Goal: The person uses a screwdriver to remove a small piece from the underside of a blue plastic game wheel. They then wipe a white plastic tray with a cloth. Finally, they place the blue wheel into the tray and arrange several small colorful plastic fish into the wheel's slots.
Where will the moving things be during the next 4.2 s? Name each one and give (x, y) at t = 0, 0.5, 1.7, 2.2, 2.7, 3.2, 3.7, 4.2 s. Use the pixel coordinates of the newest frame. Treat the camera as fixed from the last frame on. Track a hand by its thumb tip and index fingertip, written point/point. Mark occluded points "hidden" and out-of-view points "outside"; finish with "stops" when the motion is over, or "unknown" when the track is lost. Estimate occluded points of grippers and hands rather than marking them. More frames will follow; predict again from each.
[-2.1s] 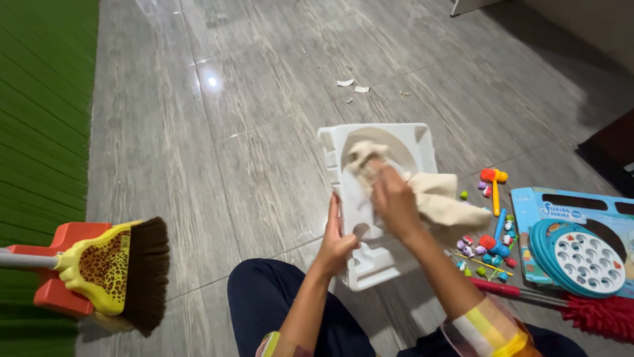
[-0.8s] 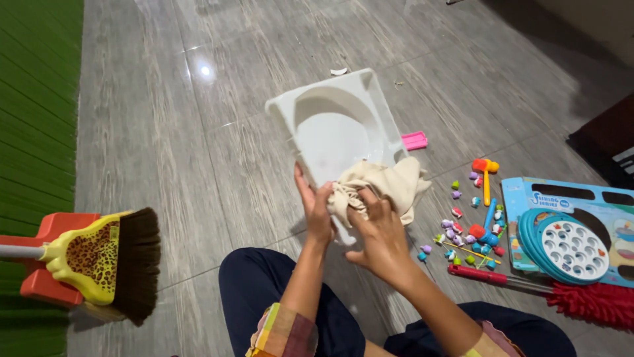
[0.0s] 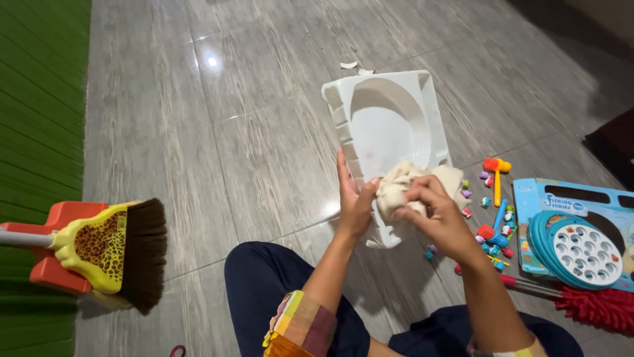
white plastic tray: (386, 151) (381, 154) (378, 119) (380, 122) (391, 119) (385, 118) (376, 125) (372, 127)
cream cloth: (414, 188) (425, 192) (423, 216) (412, 211) (423, 208) (407, 206) (415, 228) (420, 211)
left hand: (373, 180)/(336, 149) (369, 193)/(333, 151) (351, 186)/(310, 148) (367, 183)/(323, 142) (370, 179)/(326, 139) (361, 184)/(317, 142) (353, 182)/(310, 145) (346, 175)/(304, 141)
right hand: (402, 212)/(404, 204) (405, 214)/(398, 212) (359, 213)/(356, 203) (383, 242)/(369, 213) (381, 234)/(369, 214) (378, 236)/(370, 215) (426, 221)/(421, 208) (421, 232)/(413, 207)

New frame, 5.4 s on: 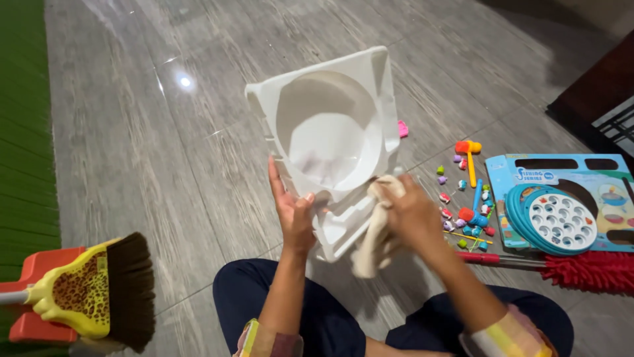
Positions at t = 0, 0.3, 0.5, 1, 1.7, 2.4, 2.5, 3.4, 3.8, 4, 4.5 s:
white plastic tray: (327, 147) (328, 153) (331, 152) (320, 139) (311, 129) (375, 138) (361, 135) (338, 128) (320, 130) (329, 127) (322, 130)
cream cloth: (379, 226) (426, 200) (403, 230) (371, 238) (369, 235) (387, 230) (387, 230) (370, 223) (369, 218) (365, 212) (363, 216)
left hand: (305, 194)/(266, 159) (275, 182)/(257, 150) (257, 169)/(260, 136) (322, 206)/(322, 203) (274, 185)/(304, 162) (297, 198)/(355, 192) (295, 197)/(349, 189) (295, 196)/(332, 178) (283, 196)/(315, 174) (305, 201)/(312, 175) (281, 187)/(303, 164)
right hand: (395, 213)/(386, 194) (445, 170)/(427, 167) (393, 200)/(398, 190) (385, 204)/(385, 209) (373, 238)/(364, 209) (334, 224)/(315, 202) (337, 235)/(319, 214) (368, 233)/(366, 197) (370, 238)/(373, 212) (343, 246)/(349, 223) (349, 246)/(348, 209)

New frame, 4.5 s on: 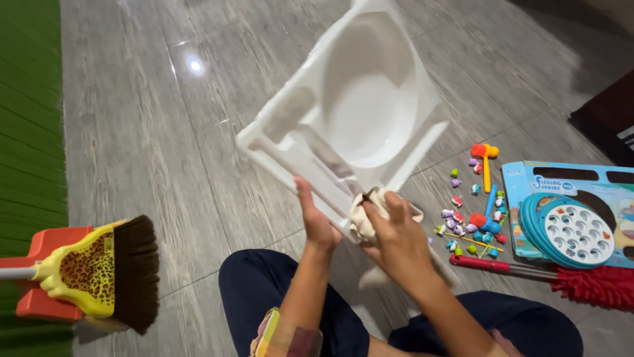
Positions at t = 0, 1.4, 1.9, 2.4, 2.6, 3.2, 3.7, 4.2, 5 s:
white plastic tray: (345, 121) (349, 143) (323, 132) (337, 147) (345, 152) (361, 167) (335, 165) (316, 160) (155, 231)
cream cloth: (378, 213) (370, 260) (397, 216) (379, 238) (411, 182) (376, 186) (376, 193) (382, 195) (293, 125)
left hand: (299, 178)/(322, 156) (303, 184)/(291, 167) (308, 189)/(280, 175) (291, 184)/(274, 163) (304, 184)/(288, 162) (320, 194)/(310, 163) (302, 197)/(290, 167) (289, 199)/(270, 175) (164, 285)/(130, 286)
right hand: (362, 243)/(365, 205) (376, 246)/(379, 229) (374, 233)/(383, 199) (376, 264)/(364, 238) (403, 196)/(440, 158) (363, 197)/(384, 164) (392, 205)/(389, 181) (383, 198)/(374, 183) (312, 115)/(306, 90)

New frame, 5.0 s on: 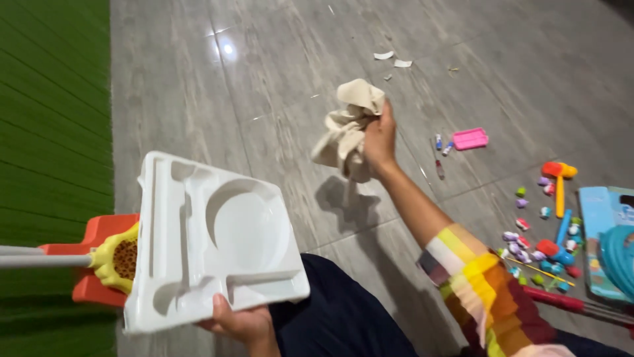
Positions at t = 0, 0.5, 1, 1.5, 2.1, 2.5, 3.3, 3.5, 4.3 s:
white plastic tray: (213, 243) (237, 236) (374, 210) (407, 224) stops
cream cloth: (349, 131) (299, 167) stops
blue game wheel with white slotted top: (619, 258) (619, 258) (619, 258) (619, 258) (623, 267) (624, 269) (515, 263) (462, 268) (434, 229)
left hand: (217, 299)/(183, 295) (239, 291)/(238, 292) (333, 231)/(339, 218) (359, 218)/(343, 217) (338, 294)/(329, 277) (407, 302)/(402, 317) (507, 303)/(466, 263) (465, 283)/(429, 245) (394, 248)/(379, 227)
right hand: (375, 123)/(372, 96) (315, 177)/(325, 150) outside outside outside outside (530, 306)/(539, 309) (484, 305)/(489, 303) (475, 231)/(479, 225)

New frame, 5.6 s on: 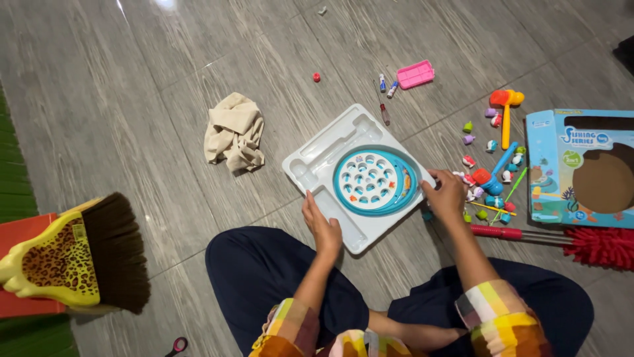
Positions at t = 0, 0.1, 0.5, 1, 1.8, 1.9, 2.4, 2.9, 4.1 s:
blue toy hammer with orange tip: (496, 171) (496, 171) (496, 171) (496, 171) (506, 168) (511, 169) (409, 234) (430, 241) (419, 244)
left hand: (333, 221)/(307, 191) (326, 217)/(305, 187) (330, 224)/(308, 202) (338, 225)/(338, 226) (358, 234)/(360, 237) (360, 235)/(363, 235) (383, 252)/(367, 226) (359, 247)/(325, 214) (336, 222)/(308, 196)
right hand: (421, 182)/(426, 172) (417, 187)/(423, 176) (436, 193)/(439, 183) (529, 204)/(529, 214) (503, 189)/(509, 172) (508, 193)/(516, 174) (435, 218)/(425, 208) (449, 213)/(439, 215) (452, 213)/(449, 211)

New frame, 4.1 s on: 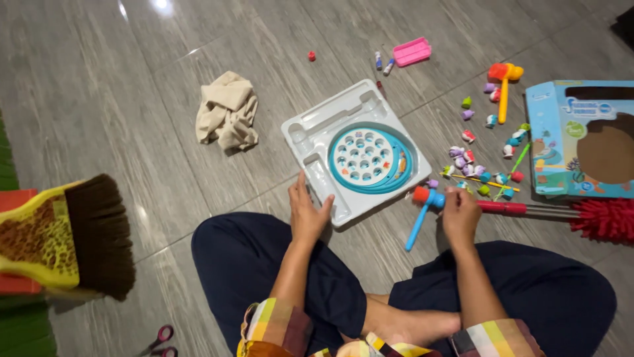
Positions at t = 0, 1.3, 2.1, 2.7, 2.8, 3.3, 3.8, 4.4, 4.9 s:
small green toy fish: (448, 171) (412, 172) (367, 177) stops
small teal and white toy fish: (463, 185) (463, 185) (463, 185) (463, 185) (463, 185) (458, 185) (385, 165) (355, 175) (358, 177)
left hand: (329, 199)/(301, 171) (338, 187)/(340, 185) (341, 187)/(341, 185) (366, 211)/(358, 187) (366, 212)/(359, 189) (362, 209)/(356, 190) (355, 197)/(348, 184) (345, 189)/(340, 180) (351, 193)/(346, 182)
right hand: (451, 190)/(448, 190) (410, 178)/(413, 165) (374, 183)/(367, 172) (496, 177)/(499, 168) (495, 175)/(497, 167) (453, 192)/(458, 180) (383, 171)/(385, 157) (363, 180)/(351, 164) (374, 184)/(362, 168)

